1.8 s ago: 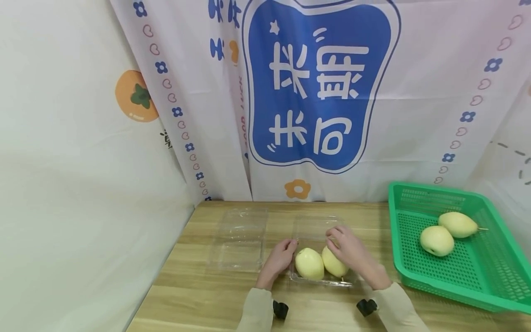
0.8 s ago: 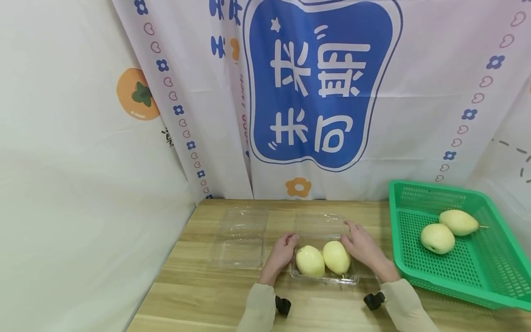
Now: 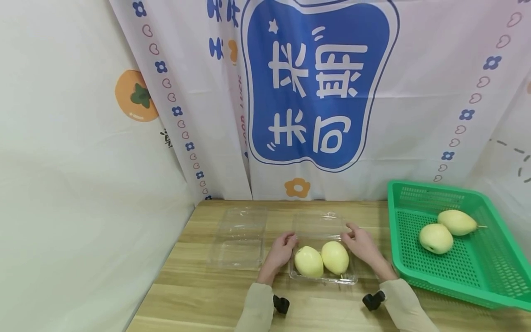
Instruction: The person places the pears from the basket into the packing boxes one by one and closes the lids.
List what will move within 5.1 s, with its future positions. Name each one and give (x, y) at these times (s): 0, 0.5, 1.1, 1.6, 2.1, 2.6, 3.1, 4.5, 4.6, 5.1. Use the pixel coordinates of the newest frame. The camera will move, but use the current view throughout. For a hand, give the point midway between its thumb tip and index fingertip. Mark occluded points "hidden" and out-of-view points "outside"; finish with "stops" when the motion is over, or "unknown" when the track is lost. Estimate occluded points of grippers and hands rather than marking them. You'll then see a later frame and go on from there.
left hand: (288, 234) (288, 236) (288, 237) (288, 236) (285, 233) (283, 234) (279, 229) (286, 241) (286, 242) (285, 248)
right hand: (336, 227) (336, 227) (338, 225) (339, 227) (338, 229) (337, 231) (340, 234) (342, 239) stops

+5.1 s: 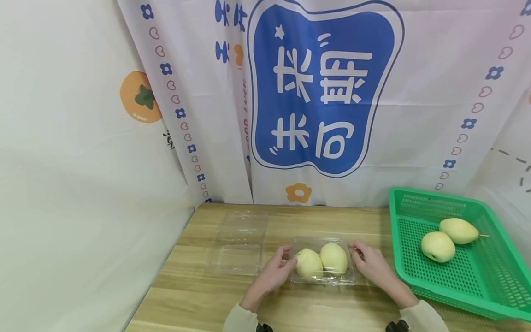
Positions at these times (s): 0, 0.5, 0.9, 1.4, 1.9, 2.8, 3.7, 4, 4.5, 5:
clear plastic clamshell box: (322, 261) (322, 261) (322, 262) (320, 262) (321, 261) (321, 260) (321, 258) (320, 258) (319, 255) (319, 247)
pale yellow pear: (334, 259) (334, 259) (333, 258) (333, 259) (332, 258) (333, 257) (333, 255) (332, 254) (332, 252) (331, 245)
pale yellow pear: (309, 265) (309, 265) (308, 264) (306, 263) (307, 263) (308, 261) (307, 260) (308, 260) (307, 257) (307, 250)
right hand: (343, 248) (342, 251) (341, 255) (341, 259) (342, 261) (342, 260) (341, 259) (341, 259) (339, 257) (340, 248)

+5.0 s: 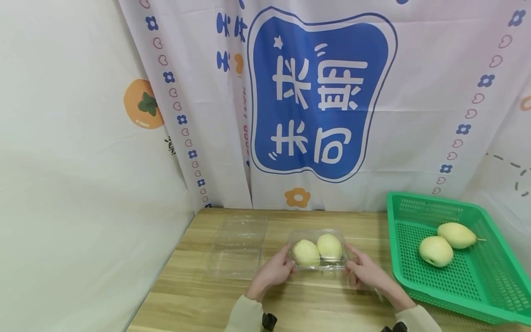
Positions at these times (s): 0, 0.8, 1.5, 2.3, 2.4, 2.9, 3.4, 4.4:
clear plastic clamshell box: (318, 251) (317, 238) (317, 229) (318, 223) stops
pale yellow pear: (329, 248) (328, 235) (328, 228) (328, 221) stops
pale yellow pear: (306, 254) (307, 239) (307, 232) (308, 225) stops
left hand: (286, 251) (286, 237) (287, 231) (288, 224) (288, 224) (289, 221) (287, 222) (253, 225)
right hand: (339, 252) (336, 239) (334, 232) (335, 225) (335, 225) (336, 223) (335, 222) (331, 239)

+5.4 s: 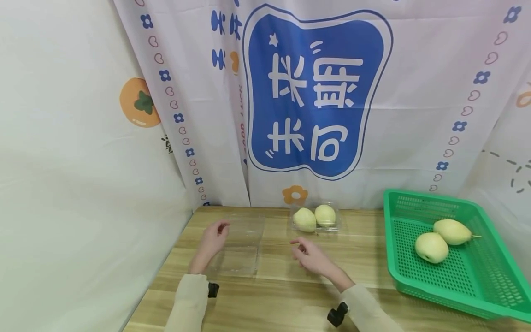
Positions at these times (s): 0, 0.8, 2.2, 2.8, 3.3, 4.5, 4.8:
clear plastic clamshell box: (238, 245) (239, 246) (251, 252) (260, 255) (272, 260) (300, 275) (302, 274)
left hand: (222, 225) (215, 232) (225, 246) (236, 252) (250, 258) (283, 276) (284, 276)
right hand: (282, 245) (256, 255) (270, 268) (284, 266) (298, 260) (320, 252) (321, 252)

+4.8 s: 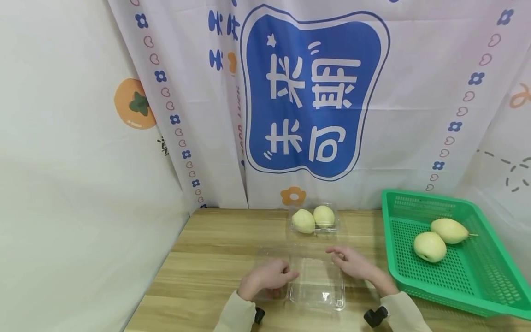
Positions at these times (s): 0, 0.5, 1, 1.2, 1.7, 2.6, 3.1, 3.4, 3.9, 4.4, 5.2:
left hand: (284, 279) (284, 275) (286, 279) (284, 279) (282, 277) (281, 278) (282, 277) (281, 277) (282, 263) stops
right hand: (321, 253) (320, 248) (319, 254) (317, 254) (320, 242) (349, 209) (366, 202) (373, 202) (383, 201) (392, 206) (400, 218)

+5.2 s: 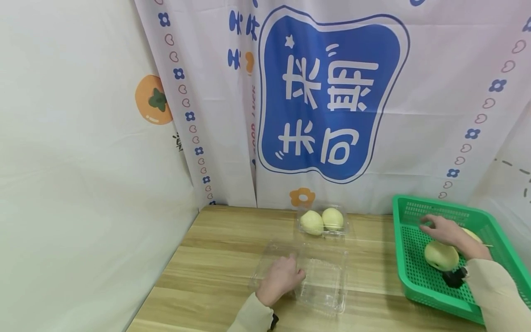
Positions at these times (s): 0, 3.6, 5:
pale yellow pear: (441, 255) (441, 253) (417, 235)
right hand: (412, 224) (413, 240) (388, 225)

